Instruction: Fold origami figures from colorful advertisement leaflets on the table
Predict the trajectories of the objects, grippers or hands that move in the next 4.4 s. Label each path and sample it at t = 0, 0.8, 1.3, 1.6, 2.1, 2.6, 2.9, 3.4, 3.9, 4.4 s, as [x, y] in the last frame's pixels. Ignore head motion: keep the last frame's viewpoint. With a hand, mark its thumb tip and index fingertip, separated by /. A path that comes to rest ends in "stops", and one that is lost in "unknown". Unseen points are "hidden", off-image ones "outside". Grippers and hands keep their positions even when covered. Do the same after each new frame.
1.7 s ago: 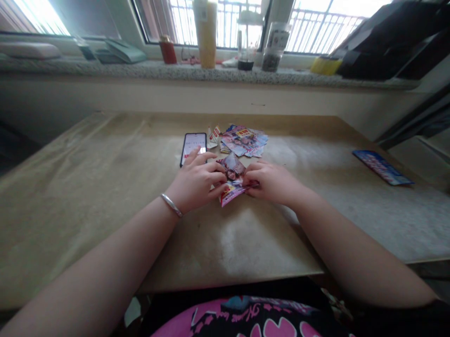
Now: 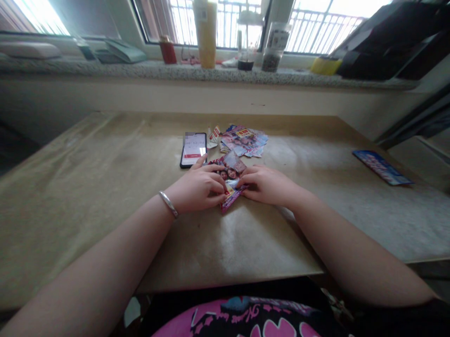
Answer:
left hand: [228, 197]/[227, 201] [229, 196]/[234, 198] [230, 202]/[238, 200] [231, 203]/[241, 199] [228, 201]/[234, 205] [230, 199]/[238, 201] [231, 198]/[240, 198] [232, 199]/[241, 200] [234, 206]/[233, 208] [233, 205]/[238, 203]
right hand: [243, 193]/[237, 190] [248, 181]/[244, 183] [253, 184]/[249, 185] [252, 184]/[249, 185] [244, 181]/[242, 182] [242, 173]/[242, 173] [246, 167]/[245, 169] [246, 165]/[245, 166] [246, 168]/[248, 167] [240, 172]/[245, 169]

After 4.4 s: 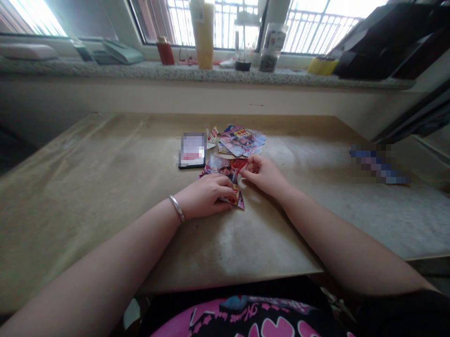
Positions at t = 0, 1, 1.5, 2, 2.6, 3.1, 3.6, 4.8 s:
partly folded colorful leaflet: [231, 175] [232, 183] [228, 180] [225, 174] [224, 185] [225, 184] [228, 173] [227, 176]
left hand: [233, 206]/[237, 203] [227, 199]/[240, 162] [230, 197]/[232, 150] [229, 189]/[223, 144] [230, 189]/[229, 150] [231, 194]/[237, 157] [227, 184]/[234, 149] [230, 173]/[232, 173]
right hand: [239, 172]/[244, 169] [240, 169]/[236, 171] [238, 176]/[232, 178] [242, 176]/[231, 172] [237, 182]/[232, 176] [235, 182]/[239, 180] [237, 175]/[241, 176] [235, 176]/[234, 174]

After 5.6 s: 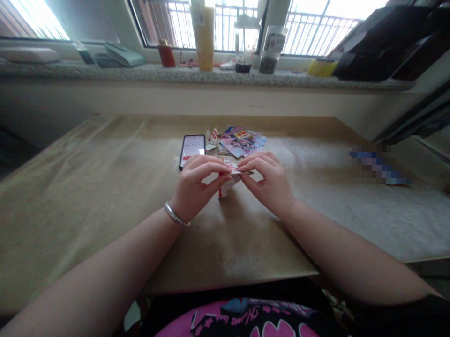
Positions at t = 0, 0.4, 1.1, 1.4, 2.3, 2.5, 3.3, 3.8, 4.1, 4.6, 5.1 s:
partly folded colorful leaflet: [230, 176] [233, 172] [235, 161] [235, 161] [232, 161] stops
left hand: [231, 177]/[230, 173] [228, 174]/[227, 173] [223, 171]/[222, 171] [222, 171]/[222, 172] [228, 178]/[230, 178] [229, 180]/[227, 181] [231, 180]/[225, 183] stops
right hand: [240, 172]/[241, 175] [245, 168]/[244, 169] [244, 172]/[242, 173] [244, 170]/[243, 173] [238, 177]/[236, 180] [237, 180]/[236, 181] [235, 182]/[234, 185] [233, 182]/[232, 184] [236, 179]/[234, 183] [236, 180]/[235, 182] [241, 173]/[239, 177]

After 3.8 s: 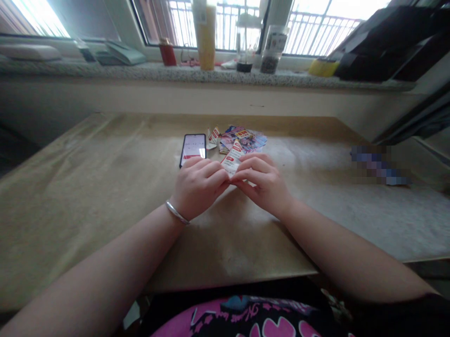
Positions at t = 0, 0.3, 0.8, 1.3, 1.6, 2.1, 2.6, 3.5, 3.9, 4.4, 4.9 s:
left hand: [232, 180]/[224, 182] [231, 179]/[224, 184] [232, 179]/[225, 185] [234, 180]/[223, 184] [233, 180]/[225, 183] [233, 180]/[224, 183] [231, 176]/[222, 180] [219, 169]/[218, 169] [213, 164]/[217, 171] [218, 172]/[223, 180] [214, 176]/[215, 185]
right hand: [234, 181]/[232, 183] [237, 179]/[235, 182] [236, 179]/[235, 182] [242, 173]/[239, 176] [239, 175]/[236, 178] [240, 174]/[238, 176] [246, 170]/[241, 170] [243, 167]/[243, 170] [245, 166]/[245, 168] [250, 165]/[248, 163] [242, 173]/[240, 175]

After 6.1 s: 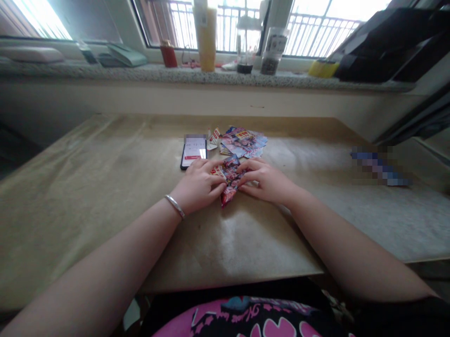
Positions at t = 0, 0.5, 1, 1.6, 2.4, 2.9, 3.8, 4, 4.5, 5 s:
partly folded colorful leaflet: [229, 178] [230, 178] [231, 175] [232, 178] [230, 176] [229, 176] [234, 173] [236, 177] [234, 187] [233, 188]
left hand: [227, 186]/[226, 186] [225, 187]/[230, 187] [225, 189]/[234, 187] [229, 203]/[233, 200] [232, 197]/[235, 197] [233, 200]/[239, 193] [231, 203]/[235, 193] [230, 202]/[240, 180] [230, 208]/[239, 163] [233, 212]/[240, 162]
right hand: [241, 187]/[237, 187] [240, 183]/[240, 183] [241, 180]/[242, 180] [242, 180]/[245, 176] [245, 175]/[244, 176] [241, 169]/[245, 166] [250, 169]/[249, 164] [250, 171]/[249, 164] [245, 172]/[250, 162] [241, 175]/[248, 169]

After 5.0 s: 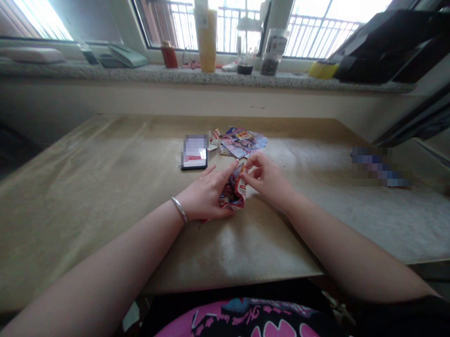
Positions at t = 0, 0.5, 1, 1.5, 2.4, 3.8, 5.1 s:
partly folded colorful leaflet: [233, 189] [231, 186] [228, 177] [229, 171] [231, 171] [230, 173] [231, 175]
left hand: [233, 212]/[240, 162] [233, 207]/[235, 157] [231, 191]/[231, 146] [227, 182]/[230, 151] [233, 177]/[230, 169] [233, 182]/[236, 162] [233, 199]/[237, 190]
right hand: [242, 176]/[248, 170] [240, 185]/[242, 175] [241, 173]/[244, 171] [239, 181]/[236, 167] [238, 178]/[233, 168] [241, 176]/[237, 174] [244, 185]/[244, 182]

